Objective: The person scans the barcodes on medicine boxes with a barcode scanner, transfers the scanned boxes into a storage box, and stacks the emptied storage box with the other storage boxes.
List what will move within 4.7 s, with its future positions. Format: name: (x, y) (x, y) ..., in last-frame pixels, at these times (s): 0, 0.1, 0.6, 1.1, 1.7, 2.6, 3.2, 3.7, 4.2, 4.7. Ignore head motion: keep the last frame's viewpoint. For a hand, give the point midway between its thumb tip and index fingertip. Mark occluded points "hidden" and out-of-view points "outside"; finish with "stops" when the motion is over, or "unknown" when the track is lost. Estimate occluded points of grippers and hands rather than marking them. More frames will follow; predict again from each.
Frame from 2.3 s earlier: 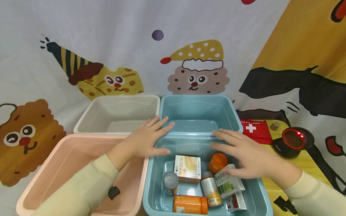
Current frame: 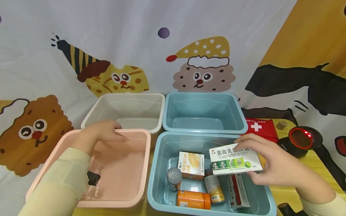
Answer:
green and white medicine box: (235, 159) (237, 155) (255, 147) (290, 153) (281, 149) (283, 146) (276, 132) (269, 117) (243, 105) (230, 113)
right hand: (242, 164) (245, 161) (267, 151) (306, 151) (285, 154) (286, 152) unknown

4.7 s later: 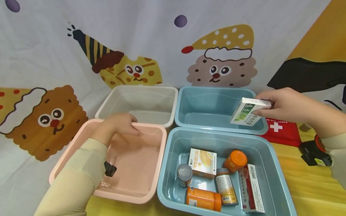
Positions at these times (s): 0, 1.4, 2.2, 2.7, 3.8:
green and white medicine box: (249, 112) (242, 129) stops
red and white medicine box: (251, 188) (251, 188) (251, 188) (253, 197) (249, 195)
right hand: (257, 112) (245, 164) (251, 180) (250, 187) (243, 184)

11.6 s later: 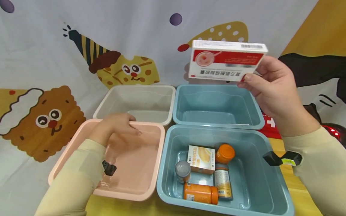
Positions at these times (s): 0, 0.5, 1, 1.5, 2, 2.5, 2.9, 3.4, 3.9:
red and white medicine box: (226, 61) (173, 80) (168, 89) (193, 95) (194, 106) (204, 117) stops
right hand: (248, 66) (194, 78) (183, 85) (195, 82) (196, 94) (200, 106) (214, 140) (221, 158) unknown

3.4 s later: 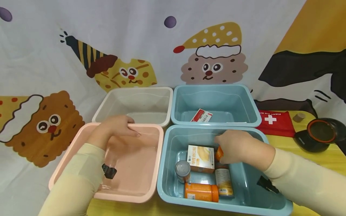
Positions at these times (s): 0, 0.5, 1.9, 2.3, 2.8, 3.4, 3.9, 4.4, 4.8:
orange pill bottle: (220, 154) hidden (220, 158) (219, 154) (219, 152) (230, 156) (264, 145) (300, 142) (319, 142)

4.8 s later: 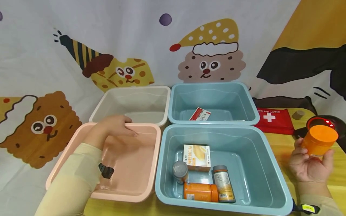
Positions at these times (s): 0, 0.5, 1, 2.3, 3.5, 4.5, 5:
orange pill bottle: (318, 140) (324, 138) (321, 138) (317, 136) (318, 135) (317, 131) (301, 134)
right hand: (323, 140) (326, 142) (325, 142) (320, 139) (317, 138) (314, 134) (301, 136)

